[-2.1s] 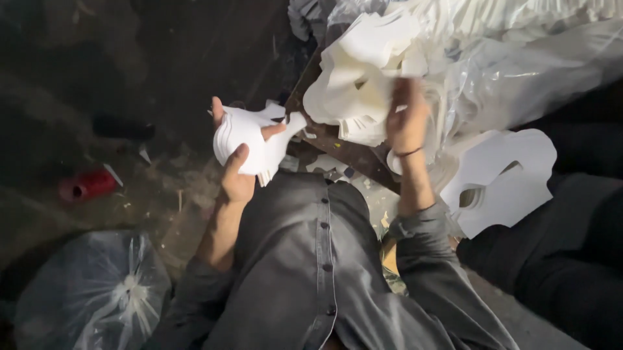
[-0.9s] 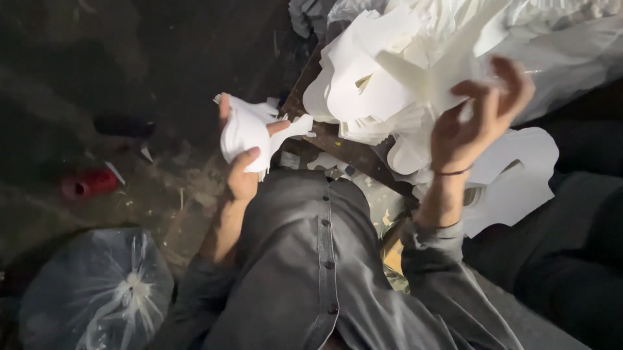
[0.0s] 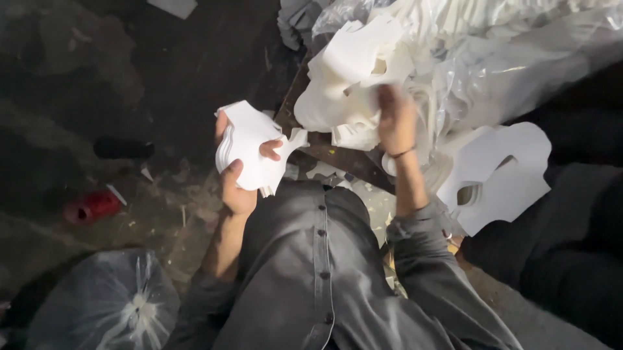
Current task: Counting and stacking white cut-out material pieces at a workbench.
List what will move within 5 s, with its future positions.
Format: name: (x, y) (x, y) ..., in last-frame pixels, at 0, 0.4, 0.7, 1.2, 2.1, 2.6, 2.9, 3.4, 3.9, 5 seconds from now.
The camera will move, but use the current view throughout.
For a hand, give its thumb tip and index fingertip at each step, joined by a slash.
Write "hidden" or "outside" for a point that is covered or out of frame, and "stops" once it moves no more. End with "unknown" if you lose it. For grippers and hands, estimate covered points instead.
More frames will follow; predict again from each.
stack of white cut-out pieces: (249, 150) (254, 149) (232, 157) (262, 142) (252, 136) (213, 144) (260, 153) (236, 157) (246, 151) (230, 159)
white cut-out piece: (362, 63) (277, 119) hidden hidden hidden hidden hidden hidden hidden hidden
white cut-out piece: hidden hidden (353, 62) (346, 79) hidden hidden hidden hidden hidden hidden
white cut-out piece: hidden hidden hidden hidden hidden (367, 63) (254, 116) hidden hidden hidden
white cut-out piece: hidden hidden hidden hidden hidden hidden hidden (353, 72) (351, 72) (235, 129)
left hand: (239, 160)/(224, 109) (253, 159)/(236, 111) (216, 169)/(193, 116) (268, 168)/(246, 103) (251, 159)/(245, 125) (204, 168)/(182, 113) (258, 161)/(267, 133) (219, 160)/(200, 119) (244, 162)/(222, 114) (222, 173)/(217, 130)
right hand: (386, 103)/(380, 88) (313, 133)/(311, 121) (355, 117)/(351, 98) (305, 142)/(304, 122) (351, 121)/(349, 111) (376, 122)/(375, 103) (286, 172)/(274, 144) (334, 108)/(337, 97) (350, 107)/(345, 101) (391, 127)/(381, 115)

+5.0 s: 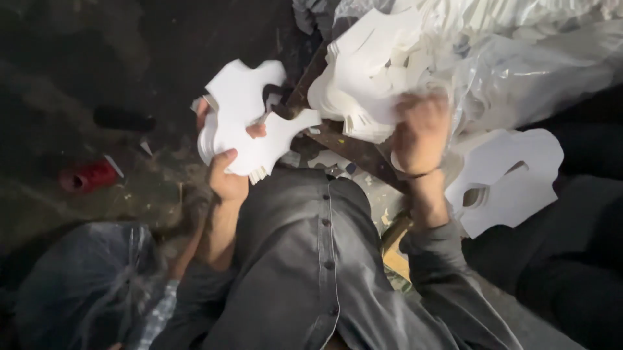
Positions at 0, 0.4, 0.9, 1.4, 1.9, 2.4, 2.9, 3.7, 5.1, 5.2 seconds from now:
stack of white cut-out pieces: (241, 142) (271, 144) (250, 136) (256, 135) (255, 143) (248, 129) (229, 118) (244, 118) (238, 129) (238, 124)
white cut-out piece: (382, 66) (274, 111) hidden hidden hidden hidden hidden hidden hidden hidden
white cut-out piece: hidden hidden (361, 68) (365, 77) (381, 72) (260, 102) hidden hidden hidden hidden
white cut-out piece: hidden hidden hidden hidden hidden (359, 72) (353, 79) (297, 109) hidden hidden
white cut-out piece: hidden hidden hidden hidden hidden hidden hidden hidden (381, 115) (419, 114)
left hand: (232, 155)/(230, 111) (270, 154)/(257, 104) (241, 146)/(218, 105) (252, 146)/(231, 102) (254, 152)/(228, 104) (233, 135)/(242, 99) (216, 130)/(213, 80) (245, 138)/(234, 82) (234, 140)/(228, 85) (236, 135)/(227, 78)
right hand: (406, 124)/(398, 111) (302, 142)/(305, 114) (323, 125)/(324, 90) (339, 132)/(341, 113) (412, 117)/(410, 108) (327, 124)/(334, 102) (343, 112)/(338, 108) (284, 156)/(280, 133) (436, 116)/(430, 107) (420, 121)/(417, 111)

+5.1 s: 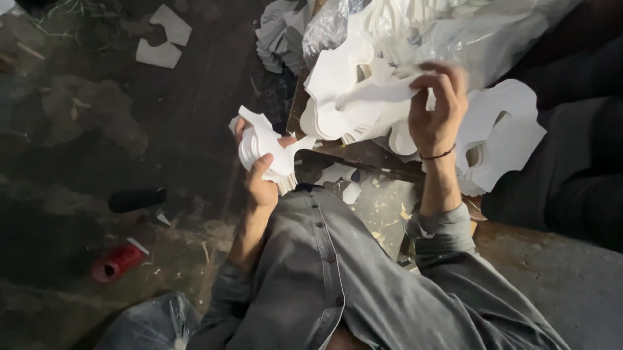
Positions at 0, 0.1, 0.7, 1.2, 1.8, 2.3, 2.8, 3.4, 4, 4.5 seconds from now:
stack of white cut-out pieces: (265, 150) (264, 145) (249, 155) (270, 155) (271, 154) (277, 143) (239, 142) (259, 148) (254, 155) (262, 152)
white cut-out piece: (380, 97) (410, 87) hidden hidden hidden hidden hidden hidden hidden hidden
white cut-out piece: hidden hidden (342, 85) (342, 87) (287, 128) hidden hidden hidden hidden hidden
white cut-out piece: hidden hidden hidden hidden hidden hidden (344, 86) (292, 128) hidden hidden
white cut-out piece: hidden hidden hidden hidden hidden hidden hidden hidden (339, 90) (292, 121)
left hand: (266, 158)/(246, 118) (267, 153)/(245, 113) (250, 162)/(223, 122) (270, 159)/(250, 119) (265, 157)/(245, 128) (279, 158)/(259, 113) (234, 159)/(215, 124) (262, 160)/(261, 137) (237, 166)/(231, 125) (267, 173)/(252, 127)
right hand: (423, 84)/(416, 77) (412, 92)/(407, 84) (339, 122)/(338, 110) (341, 118)/(338, 115) (320, 136)/(313, 118) (309, 179)/(295, 151) (347, 114)/(345, 111) (317, 128)/(313, 111) (352, 120)/(343, 111) (283, 176)/(267, 156)

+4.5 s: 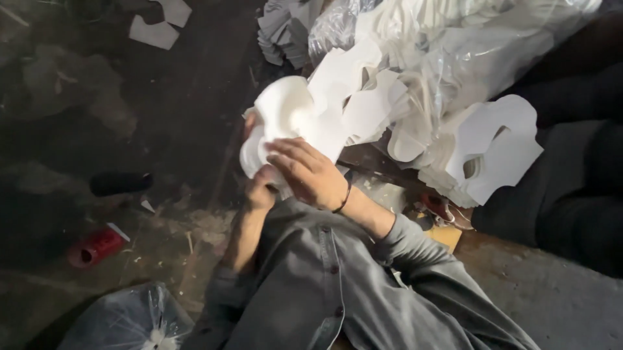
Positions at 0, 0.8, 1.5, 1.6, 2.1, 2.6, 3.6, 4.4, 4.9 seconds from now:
stack of white cut-out pieces: (263, 148) (253, 156) (241, 167) (246, 162) (247, 169) (249, 160) (246, 149) (230, 151) (252, 152)
white cut-out piece: hidden hidden hidden hidden (342, 87) (384, 84) hidden hidden hidden
white cut-out piece: hidden hidden hidden hidden hidden hidden hidden (341, 89) (281, 145)
left hand: (266, 171)/(253, 121) (232, 170)/(232, 120) (231, 175)/(224, 127) (220, 176)/(224, 130) (235, 181)/(219, 138) (243, 172)/(226, 131) (245, 159)/(219, 119) (203, 171)/(206, 133) (246, 164)/(231, 122)
right hand: (283, 175)/(269, 154) (391, 102)/(388, 89) (292, 165)/(283, 139) (290, 174)/(281, 136) (320, 143)/(319, 124) (415, 101)/(412, 85) (371, 116)/(370, 103) (338, 127)/(335, 113) (306, 151)/(295, 138)

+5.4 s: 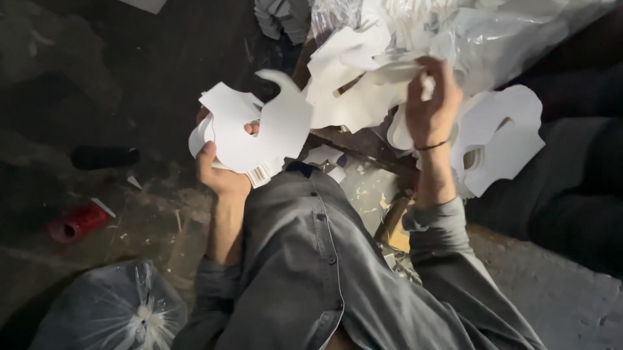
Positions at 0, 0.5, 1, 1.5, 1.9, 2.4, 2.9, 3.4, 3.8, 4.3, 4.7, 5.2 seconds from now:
stack of white cut-out pieces: (241, 138) (258, 138) (234, 139) (253, 143) (239, 138) (253, 130) (225, 137) (238, 133) (246, 138) (245, 136) (243, 137) (240, 139)
white cut-out piece: (389, 70) (262, 125) hidden hidden hidden hidden hidden hidden hidden hidden hidden hidden
white cut-out piece: hidden hidden (342, 72) (289, 100) hidden hidden hidden hidden hidden hidden hidden hidden
white cut-out piece: hidden hidden hidden hidden (345, 72) (288, 109) hidden hidden hidden hidden hidden hidden
white cut-out piece: hidden hidden hidden hidden hidden hidden hidden (339, 82) (363, 75) (253, 127) hidden hidden
white cut-out piece: hidden hidden hidden hidden hidden hidden hidden hidden hidden (342, 77) (364, 97) (242, 133)
left hand: (206, 146)/(214, 102) (254, 165)/(244, 105) (229, 152)/(212, 109) (260, 162)/(236, 107) (229, 152)/(218, 117) (259, 149)/(242, 105) (215, 148)/(195, 111) (233, 141)/(213, 102) (245, 146)/(223, 106) (241, 149)/(221, 108) (242, 153)/(224, 106) (232, 154)/(220, 108)
right hand: (422, 81)/(419, 63) (271, 164)/(264, 157) (350, 109)/(346, 90) (282, 151)/(270, 130) (319, 111)/(320, 95) (292, 158)/(285, 142) (354, 110)/(349, 95) (316, 131)/(325, 115) (401, 92)/(403, 79) (317, 129)/(320, 105) (368, 115)/(368, 94) (302, 123)/(304, 93)

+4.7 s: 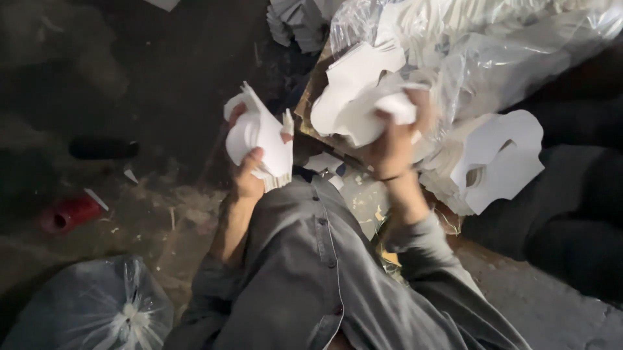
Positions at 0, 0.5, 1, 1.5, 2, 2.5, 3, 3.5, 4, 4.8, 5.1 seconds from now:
stack of white cut-out pieces: (259, 138) (256, 140) (274, 139) (248, 141) (266, 144) (258, 146) (252, 153) (247, 152) (245, 145) (269, 148) (268, 149)
white cut-out piece: (380, 109) (259, 134) hidden hidden hidden hidden hidden hidden hidden hidden hidden
white cut-out piece: hidden hidden hidden (359, 88) (362, 92) (274, 145) hidden hidden hidden hidden hidden
white cut-out piece: hidden hidden hidden hidden hidden (356, 91) (355, 90) (367, 90) (256, 126) hidden hidden
white cut-out piece: hidden hidden hidden hidden hidden hidden hidden hidden (350, 93) (275, 142) hidden
left hand: (259, 154)/(242, 106) (249, 154)/(238, 108) (281, 158)/(265, 103) (246, 154)/(220, 115) (270, 155)/(250, 108) (258, 159)/(237, 114) (242, 164)/(233, 116) (247, 165)/(228, 118) (237, 163)/(222, 120) (256, 167)/(250, 120) (259, 168)/(246, 119)
right hand: (381, 126)/(383, 106) (314, 129)/(319, 100) (332, 137)/(330, 123) (341, 126)/(339, 110) (354, 132)/(356, 121) (342, 128)/(343, 120) (349, 125)/(345, 116) (410, 116)/(396, 112) (333, 147)/(329, 127) (322, 125)/(333, 103) (358, 125)/(358, 118)

